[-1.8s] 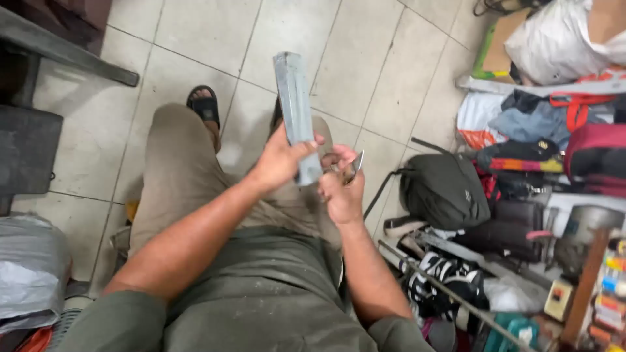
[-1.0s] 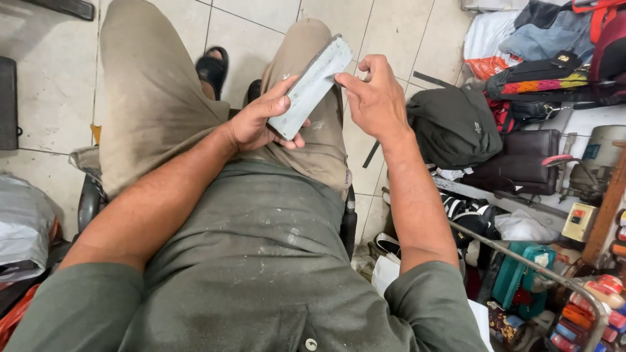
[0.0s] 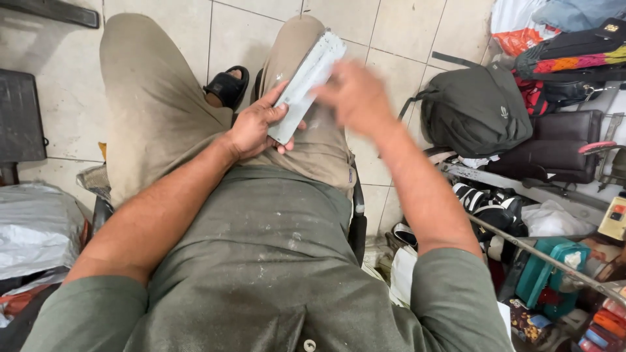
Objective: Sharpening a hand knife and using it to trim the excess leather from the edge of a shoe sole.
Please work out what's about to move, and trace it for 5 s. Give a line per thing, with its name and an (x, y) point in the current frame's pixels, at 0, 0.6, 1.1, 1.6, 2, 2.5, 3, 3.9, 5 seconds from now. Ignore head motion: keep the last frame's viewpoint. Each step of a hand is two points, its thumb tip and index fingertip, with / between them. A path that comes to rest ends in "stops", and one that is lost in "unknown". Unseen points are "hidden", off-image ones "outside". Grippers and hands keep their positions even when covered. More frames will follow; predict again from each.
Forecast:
small wooden-handled knife: (354, 62) (364, 54) (355, 57) (350, 61) (347, 63) (343, 67) (323, 108) hidden (367, 57)
right hand: (305, 86)/(310, 90) (361, 58)/(343, 52) (329, 59)/(354, 51) (310, 78)/(322, 75) (307, 85)/(328, 94) (322, 67)/(348, 66) (325, 115)/(321, 92) (341, 95)/(339, 82) (363, 64)/(350, 68)

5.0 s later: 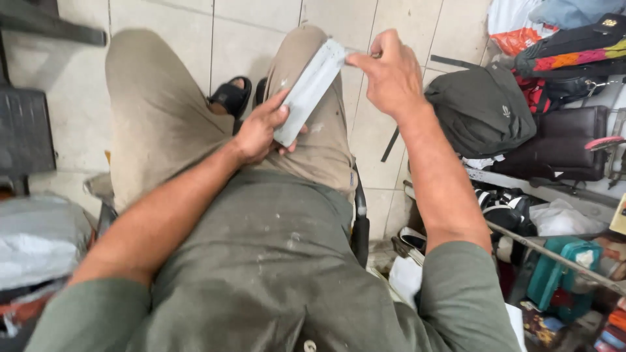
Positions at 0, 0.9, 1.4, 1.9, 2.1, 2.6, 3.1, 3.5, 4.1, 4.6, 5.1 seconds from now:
gray rectangular sharpening block: (309, 92) (312, 85) (309, 89) (313, 88) (313, 89) (314, 82) (316, 90) (313, 89) (311, 88) (316, 79) (289, 90)
small wooden-handled knife: (373, 56) (380, 49) hidden hidden hidden (319, 116) (381, 41) (361, 67) (331, 106) (383, 69) (353, 90)
left hand: (286, 106)/(291, 85) (288, 103)/(297, 77) (288, 104)/(294, 85) (292, 103)/(299, 81) (290, 102)/(294, 82) (291, 96)/(295, 75) (295, 105)/(300, 82) (291, 103)/(299, 84) (288, 102)/(292, 81) (304, 134)/(295, 73) (265, 106)/(295, 98)
right hand: (369, 62)/(356, 66) (389, 63)/(390, 26) (317, 145)/(306, 133) (351, 92)/(358, 62) (364, 60)/(365, 47) (321, 122)/(317, 98) (383, 42)/(387, 20) (301, 110)/(306, 117) (357, 90)/(355, 67) (385, 67)/(390, 44) (346, 92)/(343, 74)

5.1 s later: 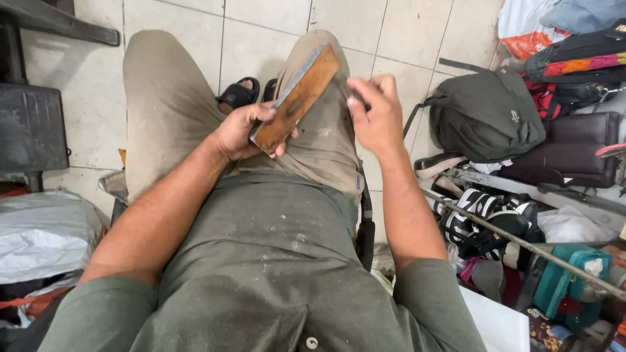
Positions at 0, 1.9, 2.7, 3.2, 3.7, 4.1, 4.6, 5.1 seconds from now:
gray rectangular sharpening block: (295, 98) hidden outside hidden hidden hidden hidden hidden
small wooden-handled knife: (358, 98) hidden (417, 84) (373, 122) (326, 162) (322, 157) (320, 168) (309, 166)
tan leather loafer: hidden outside (10, 25) (208, 121) (269, 156) (270, 143) (268, 148) (247, 139)
left hand: (273, 114)/(301, 106) outside unknown

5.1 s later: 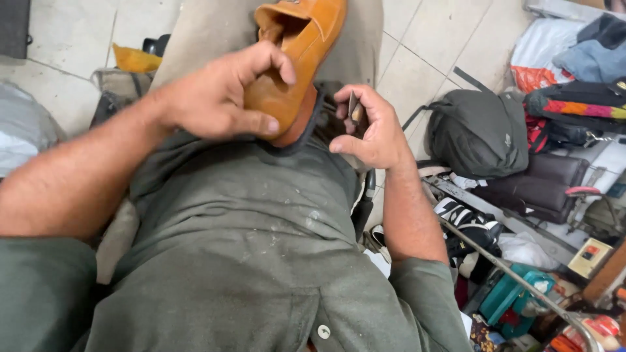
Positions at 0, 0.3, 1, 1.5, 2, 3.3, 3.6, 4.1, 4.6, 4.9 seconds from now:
small wooden-handled knife: (355, 111) (311, 102) (299, 105) (297, 103) (295, 103) (306, 99) (316, 106) (315, 112) stops
tan leather loafer: (296, 61) (277, 74) (273, 76) (272, 74) (272, 72) (285, 72) (296, 82) (294, 86) stops
left hand: (278, 127)/(289, 85) (248, 137)/(247, 105) (239, 135)/(239, 102) (241, 133)/(238, 100) (237, 123)/(239, 95) (271, 117)/(256, 96) (282, 126)/(267, 111) (283, 132)/(267, 115) stops
right hand: (330, 145)/(337, 99) (292, 137)/(299, 99) (285, 135)/(301, 110) (284, 132)/(306, 110) (282, 133)/(314, 108) (294, 141)/(323, 105) (304, 155)/(334, 116) (302, 151)/(330, 123) (301, 149)/(334, 127) (299, 148)/(330, 129)

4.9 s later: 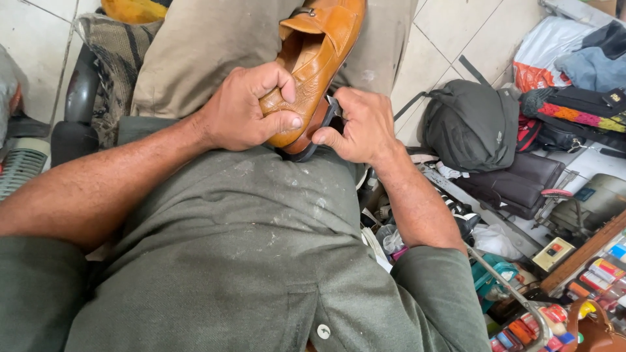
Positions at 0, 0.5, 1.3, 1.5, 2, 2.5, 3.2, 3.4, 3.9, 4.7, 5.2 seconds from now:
small wooden-handled knife: (333, 103) (332, 107) (361, 95) (358, 93) (356, 88) (352, 95) (350, 101) (350, 103) (351, 110) (351, 121) (404, 73)
tan leather loafer: (315, 66) (314, 69) (317, 60) (319, 58) (317, 56) (317, 62) (317, 62) (318, 63) (318, 64) (321, 66) (346, 47)
left hand: (298, 118)/(285, 100) (296, 119)/(285, 102) (321, 97)/(309, 82) (325, 102)/(313, 81) (326, 97)/(319, 84) (322, 104)/(315, 90) (322, 104)/(313, 92) (322, 105)/(313, 93) (323, 103)/(314, 90) (322, 99)/(315, 87) (343, 126)/(355, 30)
right hand: (319, 138)/(349, 118) (320, 135)/(347, 122) (345, 141)/(357, 97) (342, 152)/(356, 95) (339, 154)/(358, 91) (327, 159)/(361, 104) (328, 160)/(361, 113) (329, 160)/(362, 115) (329, 158)/(363, 121) (333, 154)/(362, 128) (381, 117)/(404, 80)

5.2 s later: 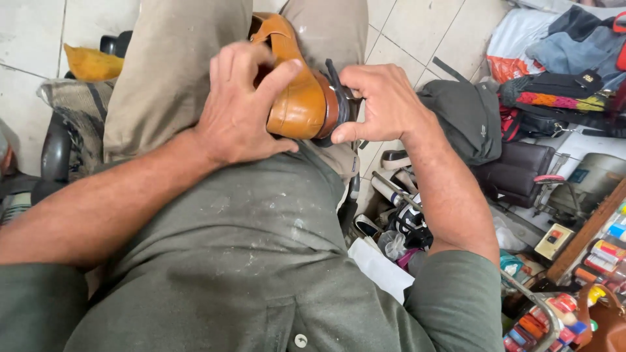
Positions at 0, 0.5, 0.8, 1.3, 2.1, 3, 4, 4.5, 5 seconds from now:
small wooden-handled knife: (353, 95) (352, 100) (351, 103) (351, 106) (353, 113) (397, 59) hidden hidden hidden
tan leather loafer: (291, 80) (295, 80) (294, 79) (293, 81) (290, 81) (321, 44) (324, 37) (326, 33) (326, 31)
left hand: (302, 151)/(297, 65) (312, 137)/(308, 85) (310, 141)/(308, 88) (310, 139)/(307, 88) (308, 137)/(304, 85) (335, 101)/(338, 24) (340, 93)/(339, 15) (341, 90)/(339, 9) (340, 88)/(336, 7)
right hand: (336, 139)/(358, 100) (327, 143)/(359, 105) (329, 147)/(363, 107) (331, 146)/(362, 113) (334, 144)/(361, 114) (356, 120)/(397, 66) (359, 101)/(402, 60) (360, 96)/(402, 59) (359, 91)/(401, 63)

